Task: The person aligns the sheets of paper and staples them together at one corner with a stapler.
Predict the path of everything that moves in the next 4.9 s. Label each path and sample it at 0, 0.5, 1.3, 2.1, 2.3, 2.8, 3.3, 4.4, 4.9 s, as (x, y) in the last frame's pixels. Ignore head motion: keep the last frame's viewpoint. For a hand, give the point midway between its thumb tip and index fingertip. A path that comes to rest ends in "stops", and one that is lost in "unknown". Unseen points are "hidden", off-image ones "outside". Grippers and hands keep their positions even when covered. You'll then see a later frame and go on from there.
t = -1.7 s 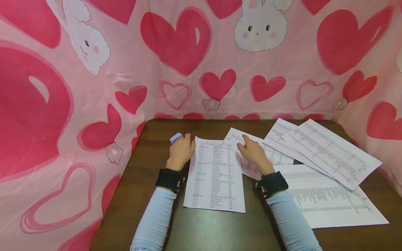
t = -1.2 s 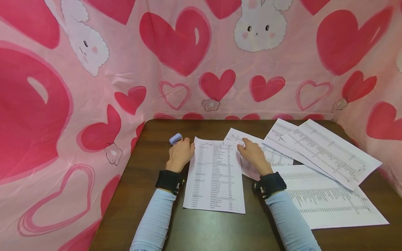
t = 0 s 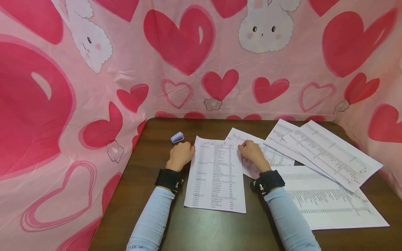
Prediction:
printed paper sheet: (217, 173) (216, 173) (215, 176) (215, 178) (215, 179) (217, 177) (217, 179) (216, 195) (215, 203)
left hand: (188, 150) (189, 154) (190, 155) (190, 156) (189, 157) (188, 157) (185, 158) (186, 176) (185, 181)
right hand: (238, 149) (239, 152) (238, 154) (240, 154) (240, 154) (239, 150) (240, 150) (240, 164) (239, 171)

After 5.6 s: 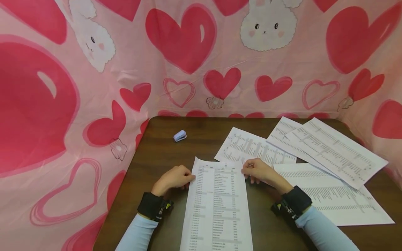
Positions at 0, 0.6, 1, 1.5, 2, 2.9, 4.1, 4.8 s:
left hand: (189, 183) (186, 182) (185, 167) (192, 155) (198, 143) (203, 133) (211, 130) (216, 132)
right hand: (241, 174) (243, 172) (246, 164) (246, 154) (247, 145) (247, 134) (250, 127) (250, 126)

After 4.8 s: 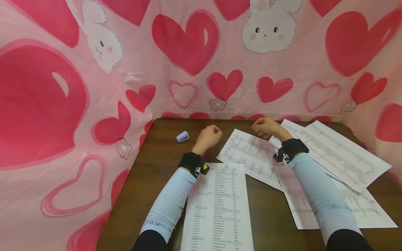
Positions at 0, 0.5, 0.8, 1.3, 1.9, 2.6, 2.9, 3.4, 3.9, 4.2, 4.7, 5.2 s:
printed paper sheet: (259, 158) (259, 158) (259, 158) (258, 158) (259, 157) (259, 157) (259, 156) (258, 148) (256, 140) (252, 136) (248, 129) (244, 119)
left hand: (218, 133) (218, 147) (216, 151) (216, 154) (215, 155) (215, 159) (216, 158) (216, 151) (213, 138) (209, 129) (203, 118) (198, 107)
right hand: (251, 127) (255, 133) (255, 133) (255, 136) (256, 138) (257, 139) (257, 139) (260, 129) (264, 121) (263, 117) (262, 111) (263, 103)

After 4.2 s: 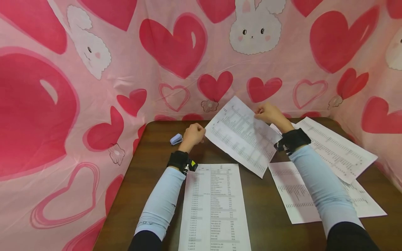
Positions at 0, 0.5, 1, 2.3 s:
printed paper sheet: (243, 135) (239, 128) (235, 119) (224, 126)
left hand: (201, 130) (195, 119) (189, 108) (180, 92)
right hand: (254, 116) (252, 110) (252, 102) (247, 111)

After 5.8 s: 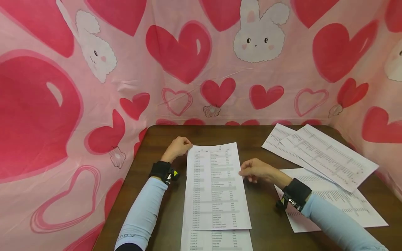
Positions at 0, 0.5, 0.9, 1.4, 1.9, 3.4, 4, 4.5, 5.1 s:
left hand: (189, 147) (191, 150) (192, 152) (192, 153) (189, 153) (199, 145) (207, 143) (218, 143) (233, 147)
right hand: (238, 176) (238, 179) (238, 182) (238, 181) (238, 181) (244, 166) (254, 160) (264, 155) (276, 153)

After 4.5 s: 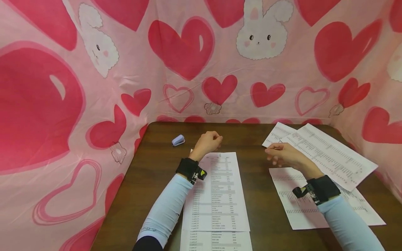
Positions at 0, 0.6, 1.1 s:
left hand: (219, 141) (234, 145) (243, 150)
right hand: (264, 153) (277, 151) (288, 155)

